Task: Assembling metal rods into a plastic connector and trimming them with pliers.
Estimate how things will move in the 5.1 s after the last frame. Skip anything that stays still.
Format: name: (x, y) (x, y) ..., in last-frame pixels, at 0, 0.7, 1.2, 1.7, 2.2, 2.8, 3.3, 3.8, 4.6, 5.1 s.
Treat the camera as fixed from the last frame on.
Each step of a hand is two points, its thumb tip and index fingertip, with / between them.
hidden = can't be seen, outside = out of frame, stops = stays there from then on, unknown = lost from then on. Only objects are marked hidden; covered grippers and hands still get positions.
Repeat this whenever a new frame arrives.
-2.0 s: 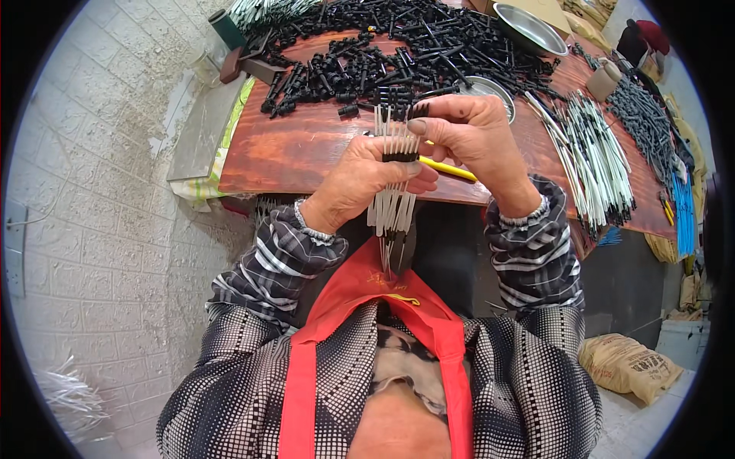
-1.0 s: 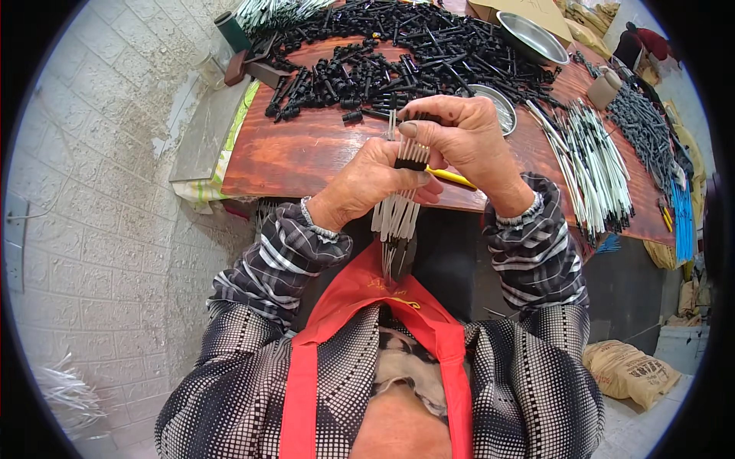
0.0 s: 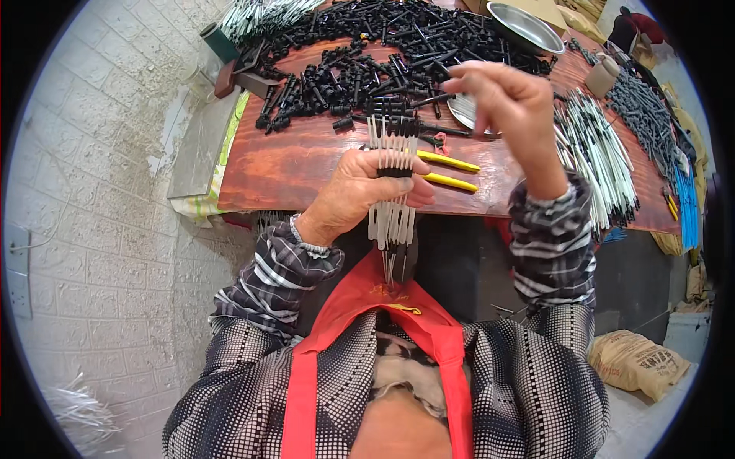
thin metal wire: hidden hidden (474, 86) hidden hidden hidden (412, 105) (417, 106) hidden hidden
left hand: (414, 184)/(428, 172) (404, 191)/(417, 180) (400, 190)/(414, 181) (396, 191)/(409, 182) (401, 190)/(415, 181) (400, 189)/(412, 180) (401, 188)/(414, 180) (406, 189)/(420, 180) stops
right hand: (462, 92)/(451, 80) (489, 105)/(486, 104) (482, 87)/(475, 85) (407, 138)/(411, 135) (400, 126)/(406, 129) (435, 142)/(436, 110) (430, 150)/(431, 107) (436, 143)/(438, 100) (420, 149)/(426, 101) (443, 124)/(428, 95)

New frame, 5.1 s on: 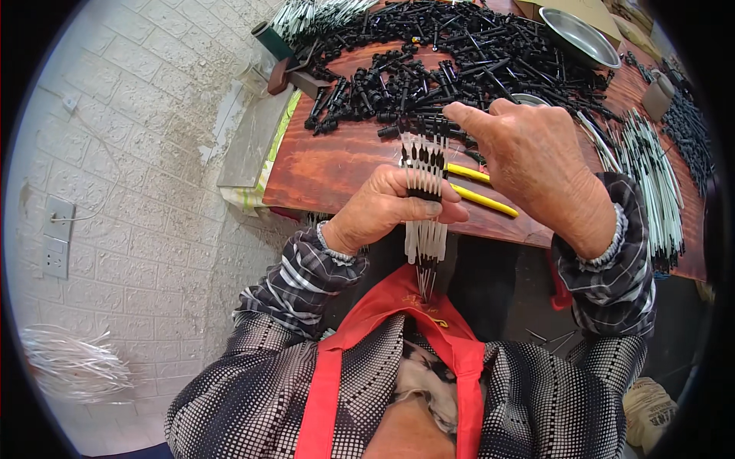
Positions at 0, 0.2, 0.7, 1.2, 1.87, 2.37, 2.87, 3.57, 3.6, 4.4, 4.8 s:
bundle of white rods with black connectors: (425, 209) (427, 210) (430, 208) (432, 209) (431, 209) (431, 212) (435, 217) (439, 219) stops
left hand: (438, 209)/(453, 201) (441, 210)/(459, 203) (446, 212)/(465, 202) (449, 213)/(469, 202) (450, 214)/(468, 203) (448, 218)/(468, 204) (456, 223)/(479, 206) (459, 231)/(482, 218) (459, 231)/(482, 219) (459, 238)/(478, 227) (458, 236)/(475, 226)
right hand: (478, 144)/(463, 111) (483, 143)/(464, 113) (480, 132)/(466, 113) (482, 131)/(468, 118) (467, 154)/(444, 110) unknown

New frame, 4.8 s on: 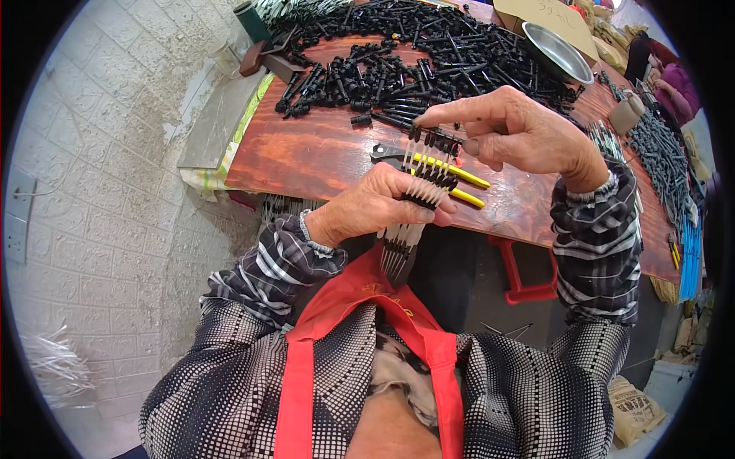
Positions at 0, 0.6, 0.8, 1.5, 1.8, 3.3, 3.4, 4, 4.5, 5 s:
left hand: (433, 220)/(448, 212) (432, 215)/(449, 207) (433, 213)/(451, 205) (436, 209)/(452, 201) (439, 207)/(455, 196) (438, 210)/(458, 198) (439, 212)/(459, 200) (441, 211)/(462, 199) (458, 211)/(474, 198) (460, 213)/(472, 199)
right hand: (481, 157)/(428, 127) (465, 142)/(444, 125) (463, 138)/(445, 120) (463, 133)/(444, 117) (465, 133)/(446, 116) (473, 132)/(441, 115) (473, 132)/(442, 115) (475, 129)/(441, 109) (475, 134)/(451, 114) (482, 139)/(458, 115)

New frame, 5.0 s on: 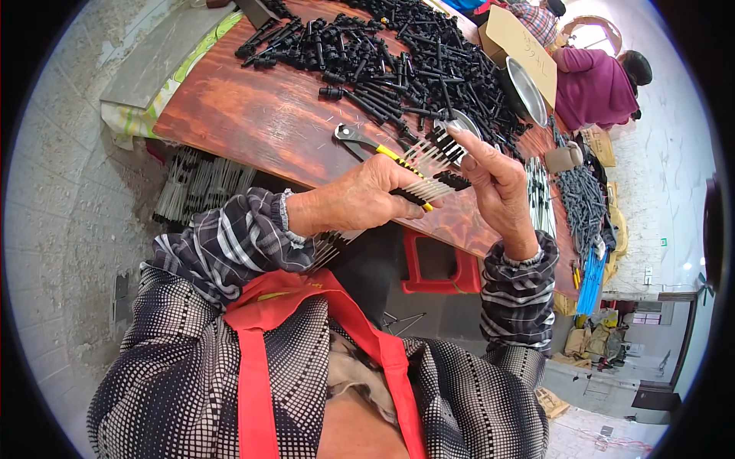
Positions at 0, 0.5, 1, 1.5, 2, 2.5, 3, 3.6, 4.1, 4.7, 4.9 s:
bundle of white rods with black connectors: (385, 203) (382, 204) (381, 202) (385, 200) (392, 202) (399, 208) (398, 213) (391, 205) stops
left hand: (424, 219)/(436, 208) (423, 221)/(437, 209) (422, 221)/(434, 209) (423, 221)/(434, 211) (431, 222)/(448, 213) (438, 226)/(449, 215) (429, 225)/(449, 221) (427, 222)/(451, 212) (424, 226)/(442, 216) stops
right hand: (466, 160)/(452, 131) (472, 166)/(452, 132) (470, 161)/(455, 131) (471, 161)/(457, 127) (475, 165)/(461, 131) (473, 176)/(467, 146) (476, 177)/(465, 151) (477, 173)/(454, 136) (477, 175)/(455, 141) (471, 168)/(464, 139) (470, 161)/(463, 133)

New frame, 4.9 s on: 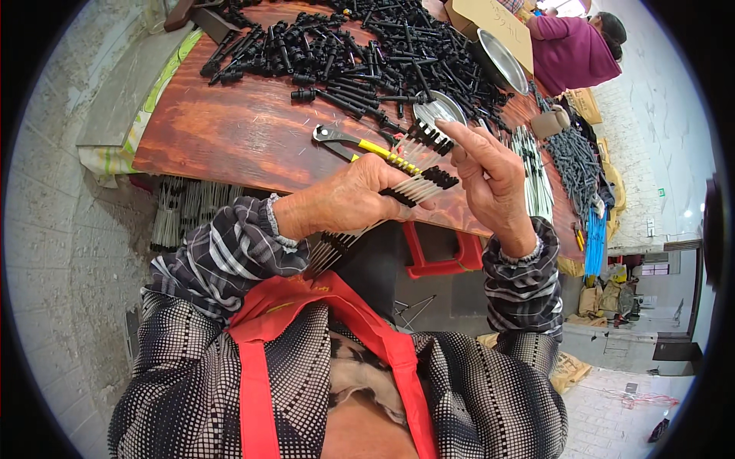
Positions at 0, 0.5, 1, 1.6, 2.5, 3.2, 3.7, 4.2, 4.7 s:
bundle of white rods with black connectors: (380, 202) (383, 202) (377, 200) (369, 192) (369, 199) stops
thin metal wire: hidden hidden hidden hidden (464, 117) (437, 147) (432, 144) (434, 144) (424, 137)
left hand: (414, 221)/(433, 208) (410, 214)/(430, 207) (403, 207)/(416, 203) (388, 193)/(397, 192) (389, 184)/(400, 182) (396, 180)/(405, 180) stops
right hand: (453, 149)/(442, 122) (455, 147)/(441, 120) (448, 153)/(440, 138) (449, 110)/(447, 106) (475, 117)/(468, 117) (461, 178)/(448, 153) (460, 176)/(446, 149) (463, 176)/(448, 148) (461, 166)/(444, 141)

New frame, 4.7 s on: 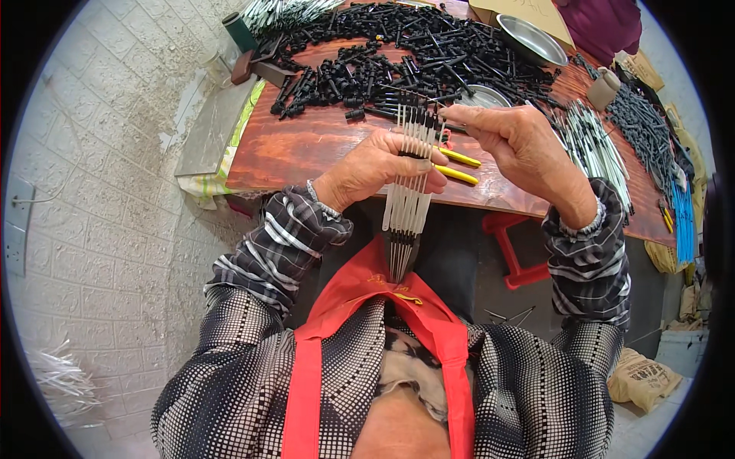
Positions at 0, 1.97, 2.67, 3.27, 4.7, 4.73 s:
right hand: (479, 130)/(455, 112) (472, 117)/(450, 103) (469, 118)/(446, 87) (458, 138)/(455, 109) (393, 133)/(391, 133) (391, 136)/(390, 137)

